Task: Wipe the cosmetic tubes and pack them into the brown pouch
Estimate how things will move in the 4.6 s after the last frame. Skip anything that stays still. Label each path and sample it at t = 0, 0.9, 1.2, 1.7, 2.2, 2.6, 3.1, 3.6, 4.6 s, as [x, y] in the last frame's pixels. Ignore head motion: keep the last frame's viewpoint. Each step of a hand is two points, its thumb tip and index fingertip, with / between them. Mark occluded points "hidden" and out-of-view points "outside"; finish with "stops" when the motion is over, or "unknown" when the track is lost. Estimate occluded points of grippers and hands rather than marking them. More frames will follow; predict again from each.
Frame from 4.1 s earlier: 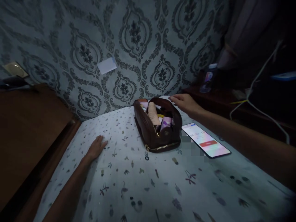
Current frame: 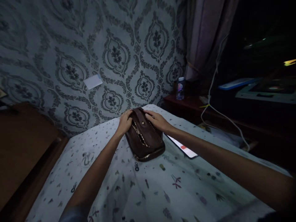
left hand: [131, 118]/[136, 111] [154, 139]/[144, 121] [155, 143]/[150, 126] [152, 145]/[149, 126] [130, 114]/[127, 111] [137, 120]/[129, 112] [135, 120]/[129, 112] [140, 125]/[131, 117] [137, 117]/[126, 110]
right hand: [145, 115]/[140, 111] [151, 126]/[146, 118] [152, 124]/[146, 118] [150, 130]/[146, 120] [149, 128]/[145, 119] [143, 126]/[144, 114] [144, 119]/[141, 110] [142, 117]/[140, 110] [135, 112]/[134, 107]

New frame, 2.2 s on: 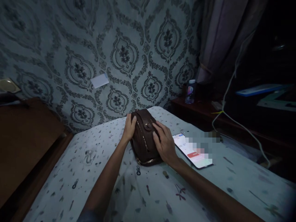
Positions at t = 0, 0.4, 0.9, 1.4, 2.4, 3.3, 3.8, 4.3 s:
left hand: [135, 115]/[132, 113] [142, 122]/[134, 114] [140, 123]/[134, 113] [145, 128]/[136, 119] [142, 119]/[131, 112] [141, 115]/[133, 109] [137, 113]/[129, 111] [146, 131]/[133, 120]
right hand: [154, 132]/[150, 122] [149, 129]/[150, 117] [150, 122]/[146, 113] [148, 120]/[146, 112] [141, 114]/[139, 108] [139, 115]/[140, 107] [138, 114]/[139, 109] [143, 118]/[142, 113]

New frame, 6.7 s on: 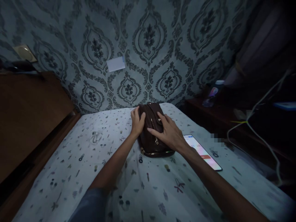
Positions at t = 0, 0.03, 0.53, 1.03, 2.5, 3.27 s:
left hand: [143, 113]/[140, 107] [143, 112]/[140, 106] [142, 106]/[143, 108] [145, 104]/[149, 102] [147, 105]/[151, 105] [146, 99]/[150, 101]

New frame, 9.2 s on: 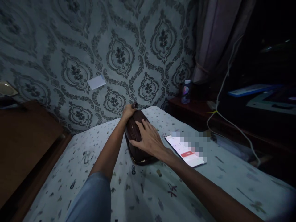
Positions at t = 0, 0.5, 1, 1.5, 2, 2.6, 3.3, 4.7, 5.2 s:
right hand: [131, 140]/[136, 122] [131, 140]/[134, 124] [148, 125]/[145, 119] [151, 124]/[147, 119] [134, 137]/[143, 124] [132, 140]/[139, 124] [132, 139]/[139, 125] [134, 140]/[136, 129] [138, 142]/[141, 129]

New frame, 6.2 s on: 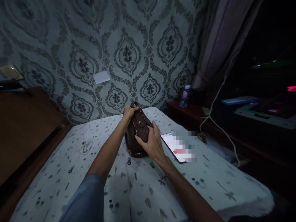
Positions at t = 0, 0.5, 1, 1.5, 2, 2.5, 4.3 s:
left hand: [140, 107]/[138, 108] [139, 108]/[138, 110] [143, 110]/[139, 112] [131, 113]/[129, 113] [130, 110]/[128, 115] [131, 113]/[130, 115] unknown

